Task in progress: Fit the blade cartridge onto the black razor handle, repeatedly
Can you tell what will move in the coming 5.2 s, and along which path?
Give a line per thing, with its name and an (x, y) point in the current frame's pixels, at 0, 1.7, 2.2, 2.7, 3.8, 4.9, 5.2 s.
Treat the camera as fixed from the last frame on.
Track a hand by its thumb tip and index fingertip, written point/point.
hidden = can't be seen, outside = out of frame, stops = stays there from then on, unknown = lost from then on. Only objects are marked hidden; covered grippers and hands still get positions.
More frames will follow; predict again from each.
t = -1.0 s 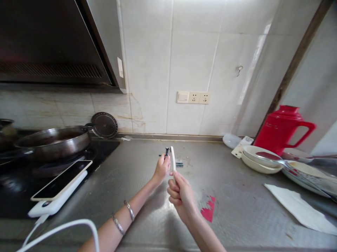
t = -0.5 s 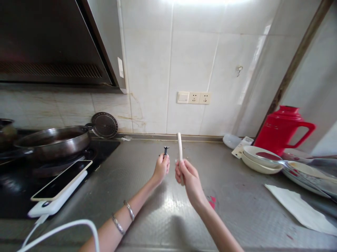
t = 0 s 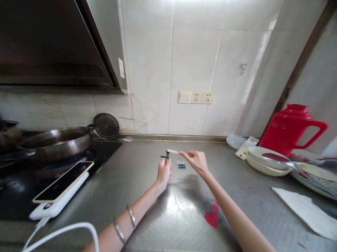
black razor handle: (166, 159) hidden hidden (169, 159) (170, 165) (164, 157) (161, 156)
white toothbrush: (180, 153) (182, 154) (180, 155) (183, 154) hidden (187, 152) (178, 161)

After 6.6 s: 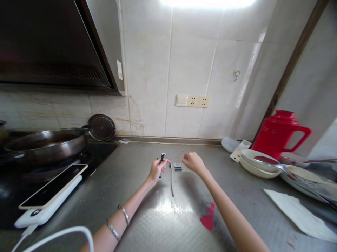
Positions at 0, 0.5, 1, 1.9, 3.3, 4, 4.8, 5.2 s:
black razor handle: (162, 162) (161, 162) (160, 162) (160, 163) (170, 166) stops
green blade cartridge: (178, 167) (178, 167) (178, 168) (177, 161) (171, 155) stops
left hand: (168, 160)/(169, 163) (167, 160)/(169, 164) (166, 159)/(168, 163) (166, 160)/(167, 164) (175, 167)/(174, 167) stops
right hand: (185, 159)/(185, 161) (178, 164)/(177, 166) (179, 167)/(177, 169) (179, 162)/(177, 163) (175, 153)/(173, 154) (174, 154)/(172, 155) stops

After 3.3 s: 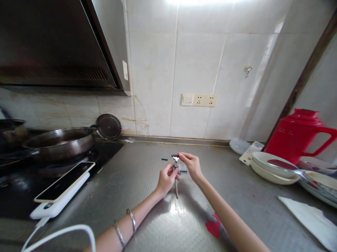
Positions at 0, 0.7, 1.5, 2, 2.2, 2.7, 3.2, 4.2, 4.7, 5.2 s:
black razor handle: (175, 167) (174, 165) (175, 166) (175, 166) (174, 166) (164, 161) (167, 164) (171, 171) (171, 174) (171, 174)
green blade cartridge: (175, 155) (174, 155) (175, 155) (175, 156) (174, 155) (161, 149) (164, 153) (170, 163) stops
left hand: (179, 169)/(178, 169) (178, 167)/(177, 168) (179, 167)/(179, 168) (179, 168)/(180, 168) (179, 167)/(179, 167) (168, 158)/(167, 158) (172, 163)/(169, 163) (156, 157)/(158, 163) (158, 157)/(159, 164) (161, 161)/(160, 158)
right hand: (180, 154)/(178, 154) (178, 155)/(177, 155) (180, 155)/(177, 156) (180, 155)/(177, 158) (179, 155)/(176, 155) (169, 169)/(171, 170) (167, 173)/(169, 175) (171, 175)/(174, 178) (174, 168)/(177, 176) (192, 158)/(194, 167)

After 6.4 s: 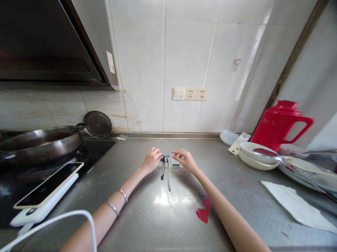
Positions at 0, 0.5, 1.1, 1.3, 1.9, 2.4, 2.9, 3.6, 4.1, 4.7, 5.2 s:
black razor handle: (163, 169) (163, 169) (163, 169) (163, 169) (163, 169) (164, 168) (164, 162) (176, 163) (218, 166) (219, 170) (228, 171)
white toothbrush: (168, 174) (168, 174) (168, 174) (168, 174) (168, 174) (168, 174) (168, 174) (168, 174) (172, 174) (172, 173) (183, 170)
green blade cartridge: (166, 155) (168, 160) (176, 160) (176, 161) (176, 162) (176, 162) (176, 162) (176, 162) (176, 162) (176, 162) hidden
green blade cartridge: (163, 158) (163, 158) (163, 158) (163, 158) (163, 158) (163, 158) (163, 153) (173, 151) (207, 154) (209, 158) (209, 158)
left hand: (163, 156)/(165, 156) (165, 160)/(167, 160) (163, 159)/(163, 158) (163, 159)/(162, 160) (163, 161)/(162, 163) (167, 171)/(161, 174) (164, 167)/(161, 170) (177, 168)/(172, 172) (173, 172)/(167, 177) (170, 171)/(167, 176) (180, 170)/(177, 172)
right hand: (174, 157)/(172, 154) (172, 161)/(171, 160) (180, 161)/(179, 162) (180, 162)/(179, 163) (179, 161)/(179, 161) (183, 158)/(181, 159) (176, 156)/(174, 157) (175, 161)/(173, 161) (212, 161)/(212, 163) (214, 163)/(212, 164) (178, 162)/(179, 159)

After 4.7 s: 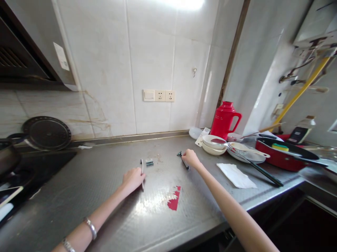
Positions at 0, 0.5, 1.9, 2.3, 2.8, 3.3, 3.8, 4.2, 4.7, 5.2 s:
white toothbrush: (142, 174) (151, 168) (186, 156) (193, 164) (184, 163) stops
green blade cartridge: (150, 162) hidden (149, 162) (150, 161) (163, 167) (189, 153) (195, 156) stops
clear plastic cartridge case: (150, 162) hidden (149, 163) (150, 161) (163, 166) (188, 153) (195, 156) stops
left hand: (143, 173)/(141, 178) (152, 169)/(150, 172) (149, 165)/(150, 160) (151, 165)/(151, 157) (163, 172)/(164, 158) (156, 167)/(155, 158) (150, 167)/(150, 161) (147, 167)/(148, 162) (125, 165)/(126, 166) (111, 173)/(111, 169)
right hand: (183, 158)/(182, 159) (150, 162)/(151, 159) (188, 157)/(189, 159) (183, 153)/(182, 152) (168, 175)/(163, 162) (193, 158)/(189, 151) (199, 161)/(195, 154) (199, 160)/(195, 151) (179, 147)/(183, 152) (162, 162)/(161, 159)

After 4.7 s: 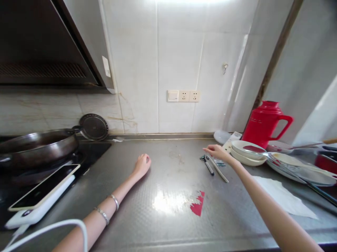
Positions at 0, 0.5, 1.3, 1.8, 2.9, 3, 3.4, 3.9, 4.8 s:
black razor handle: (209, 167) (209, 167) (209, 167) (209, 167) (208, 165) (208, 165) (201, 160) (172, 158) (152, 167)
green blade cartridge: (203, 157) (203, 157) (203, 157) (203, 157) (202, 158) (202, 158) (196, 152) (166, 151) (153, 156)
left hand: (149, 159)/(150, 160) (137, 165)/(137, 161) (137, 165)/(137, 160) (137, 165)/(137, 160) (137, 165)/(137, 160) (138, 165)/(137, 160) (141, 159)/(142, 157) (173, 158)/(173, 163) (154, 161)/(153, 165)
right hand: (204, 149)/(208, 155) (184, 162)/(183, 159) (187, 164)/(185, 161) (187, 164)/(184, 161) (209, 167)/(210, 168) (210, 168)/(210, 169) (205, 164)/(203, 164) (178, 164)/(175, 163) (185, 165)/(184, 164)

